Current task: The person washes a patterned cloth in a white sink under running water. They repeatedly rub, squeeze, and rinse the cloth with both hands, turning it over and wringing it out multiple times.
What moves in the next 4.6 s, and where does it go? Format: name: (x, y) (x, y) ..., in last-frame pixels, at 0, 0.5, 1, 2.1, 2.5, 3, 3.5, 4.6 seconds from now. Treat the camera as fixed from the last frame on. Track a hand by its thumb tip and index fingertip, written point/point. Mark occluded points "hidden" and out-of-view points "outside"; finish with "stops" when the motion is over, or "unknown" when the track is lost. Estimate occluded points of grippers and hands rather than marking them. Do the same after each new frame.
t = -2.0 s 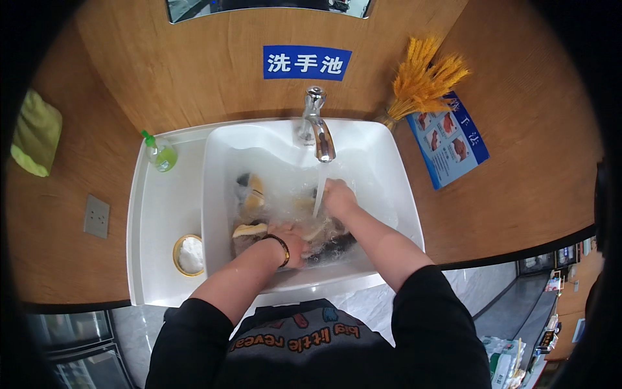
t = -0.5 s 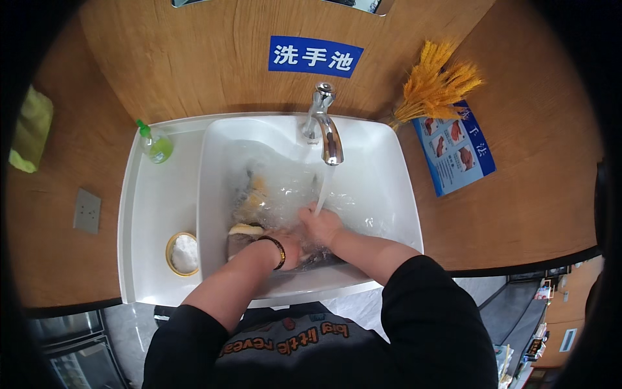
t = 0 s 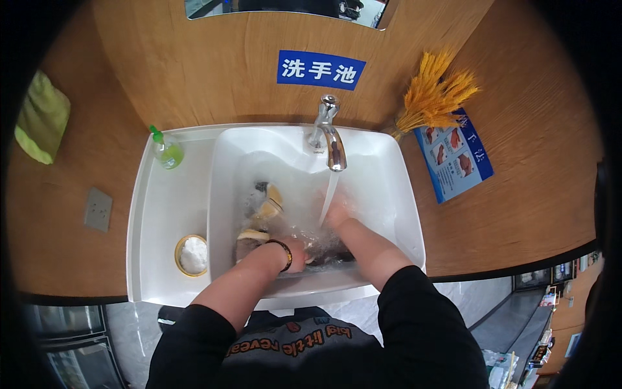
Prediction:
yellow, gray and black striped cloth: (297, 231) (295, 232) (297, 235) (298, 236) (308, 239) (303, 232) (311, 233) (290, 230)
left hand: (300, 260)/(300, 259) (303, 262)/(302, 260) (302, 266)/(303, 264) (302, 270)/(306, 268) (300, 269)/(307, 267) (301, 258)/(307, 257) (307, 258)/(315, 255) (308, 269)/(314, 263)
right hand: (320, 198)/(323, 193) (323, 224)/(326, 220) (324, 222)/(322, 217) (323, 239)/(323, 233) (334, 193)/(335, 190) (324, 219)/(325, 217) (343, 224)/(344, 215) (320, 214)/(322, 213)

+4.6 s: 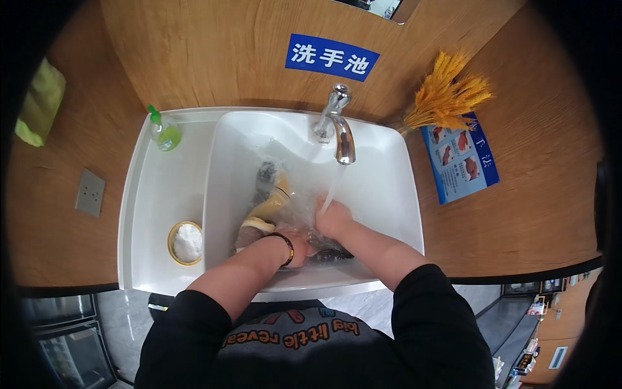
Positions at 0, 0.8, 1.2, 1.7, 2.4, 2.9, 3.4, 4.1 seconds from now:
right hand: (319, 205)/(321, 204) (313, 211)/(316, 208) (314, 219)/(317, 206) (307, 209)/(313, 195) (309, 218)/(314, 206) (311, 212)/(320, 204) (315, 217)/(321, 207) (317, 203)/(321, 203)

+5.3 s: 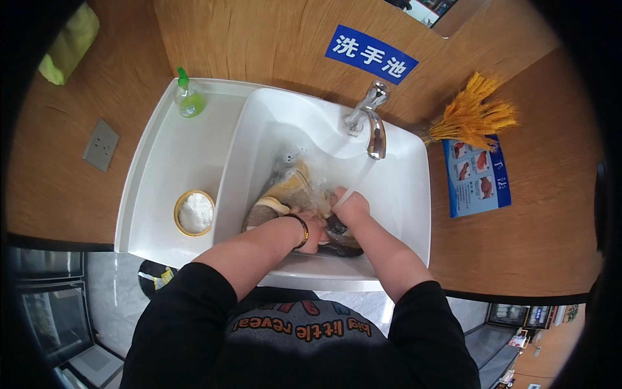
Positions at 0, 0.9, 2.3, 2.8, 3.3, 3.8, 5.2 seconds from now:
yellow, gray and black striped cloth: (303, 205) (322, 223) (317, 225) (308, 231) (299, 234) (304, 218) (319, 199)
left hand: (310, 249)/(327, 243) (321, 238)/(329, 213) (308, 240)/(303, 227) (292, 218)/(293, 214) (286, 235)/(291, 222) (294, 190)/(286, 183) (304, 190)/(295, 173)
right hand: (333, 198)/(338, 197) (356, 215)/(357, 205) (364, 192)/(368, 187) (341, 217)/(338, 206) (305, 237)/(299, 221) (328, 192)/(330, 187) (358, 203)/(355, 192)

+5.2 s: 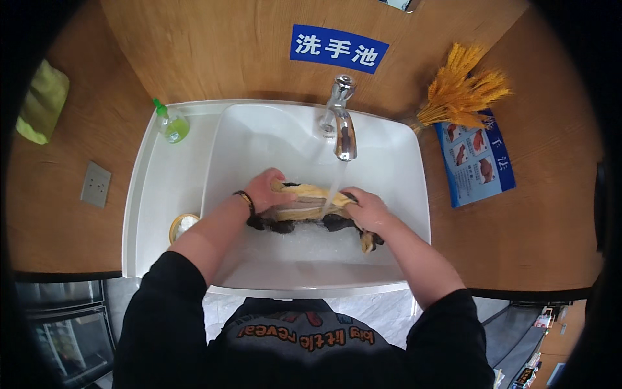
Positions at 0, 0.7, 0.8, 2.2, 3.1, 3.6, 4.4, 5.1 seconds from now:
yellow, gray and black striped cloth: (308, 206) (311, 233) (312, 232) (296, 222) (297, 218) (302, 231) (307, 229) (300, 228)
left hand: (291, 200)/(282, 183) (291, 258)/(305, 241) (298, 251)/(304, 238) (277, 184)/(286, 180) (259, 192)/(250, 167) (269, 207)/(255, 188) (252, 165)/(275, 173) (272, 179)/(283, 185)
right hand: (348, 205)/(345, 194) (327, 251)/(313, 230) (323, 247)/(310, 226) (336, 228)/(332, 237) (319, 193)/(318, 177) (294, 211)/(288, 194) (244, 219)/(244, 192) (283, 171)/(292, 169)

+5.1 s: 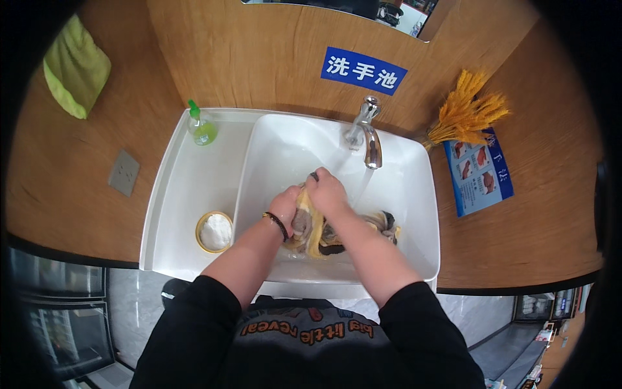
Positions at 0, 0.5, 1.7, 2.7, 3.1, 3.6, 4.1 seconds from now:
yellow, gray and black striped cloth: (323, 231) (320, 228) (343, 236) (323, 228) (323, 228) (314, 213) (347, 233)
left hand: (300, 185)/(309, 192) (288, 186)/(280, 182) (292, 181)/(299, 186) (293, 178)/(282, 175) (288, 177)/(286, 177) (279, 170)/(304, 174) (299, 180)/(309, 188)
right hand: (310, 178)/(317, 178) (316, 199)/(316, 185) (274, 214)/(281, 204) (317, 208)/(312, 196) (326, 210)/(326, 199) (305, 175)/(308, 165) (290, 205)/(294, 193)

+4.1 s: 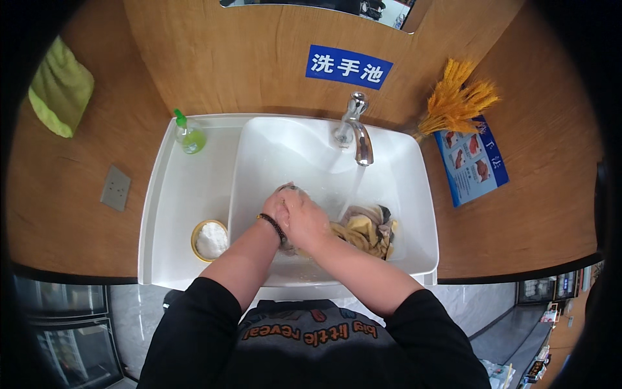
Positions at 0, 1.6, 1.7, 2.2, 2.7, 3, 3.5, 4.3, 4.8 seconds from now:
yellow, gray and black striped cloth: (342, 231) (318, 224) (315, 223) (341, 228) (328, 226) (318, 218) (323, 226) (346, 225) (319, 214)
left hand: (290, 182)/(301, 189) (282, 173)/(288, 183) (280, 175)/(293, 186) (280, 185)/(293, 189) (301, 182)/(310, 191) (283, 179)/(271, 179) (288, 177)/(286, 181) (296, 187)/(307, 190) (282, 177)/(280, 181)
right hand: (282, 208)/(286, 195) (320, 194)/(317, 184) (304, 197)/(296, 184) (265, 214)/(272, 203) (312, 175)/(319, 177) (317, 198)/(321, 189) (325, 201)/(322, 190) (276, 197)/(281, 190) (326, 181)/(333, 177)

